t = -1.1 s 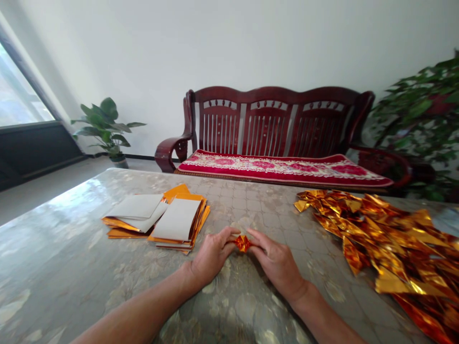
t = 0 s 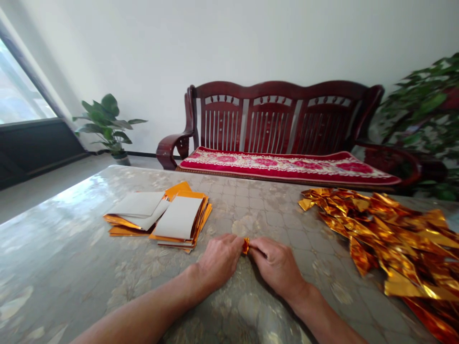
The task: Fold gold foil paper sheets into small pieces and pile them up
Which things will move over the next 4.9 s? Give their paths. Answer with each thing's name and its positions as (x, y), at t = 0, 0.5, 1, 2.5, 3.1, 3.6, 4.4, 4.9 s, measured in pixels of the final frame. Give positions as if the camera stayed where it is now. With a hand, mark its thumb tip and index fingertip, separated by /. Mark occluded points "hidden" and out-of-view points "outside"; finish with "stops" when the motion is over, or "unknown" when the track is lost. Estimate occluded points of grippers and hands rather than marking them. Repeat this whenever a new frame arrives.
right hand: (252, 247)/(246, 250) (255, 251)/(254, 266) (253, 245)/(248, 243) (254, 246)/(244, 238) (255, 248)/(244, 246) (256, 242)/(248, 230) (254, 244)/(249, 243) (255, 243)/(250, 246)

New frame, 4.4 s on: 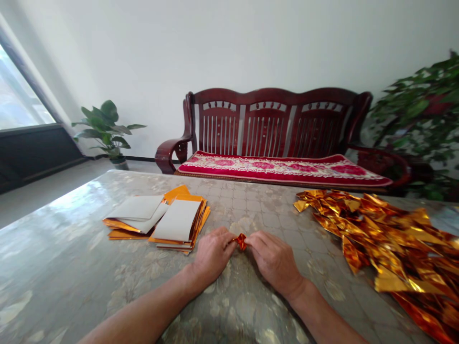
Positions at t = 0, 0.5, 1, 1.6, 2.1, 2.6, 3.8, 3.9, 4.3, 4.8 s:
left hand: (234, 241)/(237, 245) (238, 243)/(238, 245) (234, 244)/(237, 247) (231, 243)/(235, 247) (231, 242)/(237, 246) (233, 240)/(235, 243) (239, 244)/(240, 250) (240, 245)/(240, 252) (243, 249)/(242, 257) (236, 237)/(238, 243)

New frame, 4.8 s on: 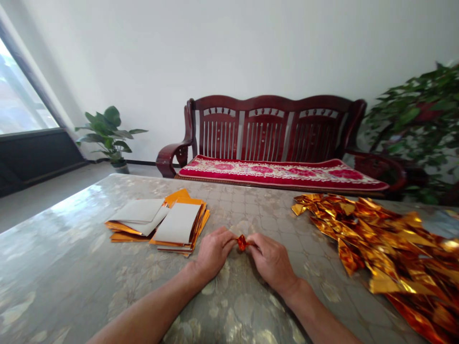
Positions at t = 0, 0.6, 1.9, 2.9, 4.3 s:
small folded gold foil piece: (242, 243) (242, 241) (240, 239) (264, 222) hidden
left hand: (235, 240)/(237, 245) (235, 240)/(240, 239) (229, 237)/(235, 240) (231, 237)/(234, 236) (230, 236)/(235, 236)
right hand: (250, 244)/(245, 245) (254, 241)/(244, 245) (253, 242)/(244, 244) (276, 229)/(269, 227) unknown

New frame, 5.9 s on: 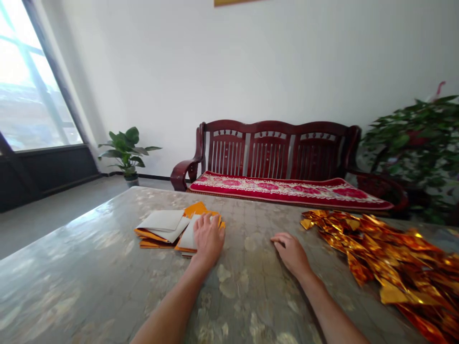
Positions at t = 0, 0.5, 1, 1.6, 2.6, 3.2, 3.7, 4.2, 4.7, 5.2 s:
gold foil sheet with white back: (196, 231) (199, 231) (195, 229) (253, 240) (255, 237) (255, 238) (254, 239) (254, 240) (253, 241) (258, 256)
gold foil sheet with white back: hidden hidden hidden (206, 223) (206, 223) (205, 222) (197, 229) (193, 227) (196, 231) (197, 231)
left hand: (222, 229)/(220, 218) (216, 232)/(207, 223) (202, 223)/(205, 220) (247, 227)/(250, 232) (200, 245)/(208, 223) (200, 219)/(200, 225) (197, 213)/(199, 214) (203, 209)/(205, 207) (207, 225)/(208, 218) (248, 235)/(248, 242)
right hand: (277, 242)/(269, 241) (276, 242)/(269, 241) (275, 242)/(269, 242) (262, 237)/(259, 237) (267, 235)/(266, 239) (267, 235)/(265, 238) (266, 235)/(264, 239) stops

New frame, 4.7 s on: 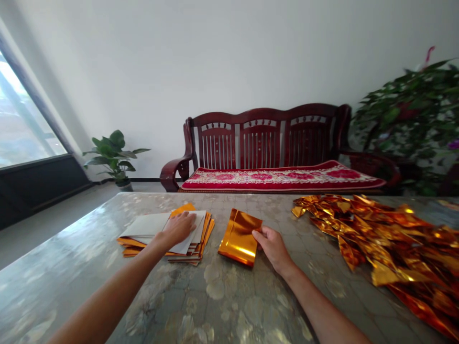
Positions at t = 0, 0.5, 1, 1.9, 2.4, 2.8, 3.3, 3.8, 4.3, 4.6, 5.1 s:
gold foil sheet with white back: (240, 237) (245, 252) (245, 252) (253, 235) (248, 237) (244, 244) (240, 238) (241, 237) stops
gold foil sheet with white back: (181, 233) (180, 233) (180, 233) (189, 220) (189, 227) stops
left hand: (195, 225)/(197, 217) (235, 231)/(237, 238) (237, 234)/(237, 235) (188, 228)/(197, 223) (205, 253)/(217, 227) (232, 258)/(241, 242) (231, 255)/(238, 242) (237, 254)/(239, 255) (238, 252)/(236, 259) (235, 248)/(232, 255) (233, 249)/(230, 254)
right hand: (251, 230)/(250, 232) (252, 231)/(249, 235) (251, 233)/(249, 236) (261, 230)/(264, 229) (258, 236)/(260, 236) (252, 245)/(249, 245) (255, 252)/(244, 250) (254, 252)/(247, 255) (255, 250)/(256, 258) (257, 248)/(257, 255) (256, 247)/(261, 255)

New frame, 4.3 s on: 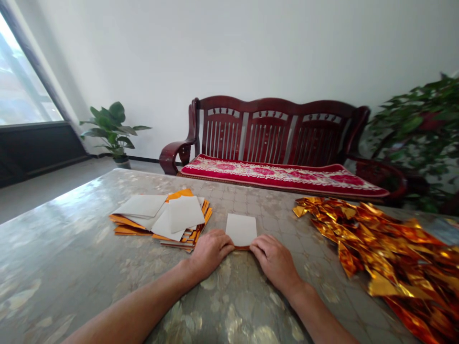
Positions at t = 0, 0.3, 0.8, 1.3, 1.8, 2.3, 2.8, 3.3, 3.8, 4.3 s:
left hand: (234, 244)/(231, 251) (231, 240)/(227, 247) (229, 241)/(225, 245) (229, 240)/(223, 245) (229, 240)/(223, 245) (229, 241)/(224, 245) (229, 241)/(234, 236) (236, 257)/(237, 256) (227, 258)/(229, 257) (235, 265)/(241, 265)
right hand: (252, 244)/(251, 252) (254, 243)/(253, 250) (253, 242)/(257, 250) (254, 241)/(258, 249) (255, 241)/(259, 249) (256, 242)/(261, 250) (256, 242)/(260, 249) (247, 250)/(242, 251) (266, 252)/(257, 254) (262, 241)/(263, 241)

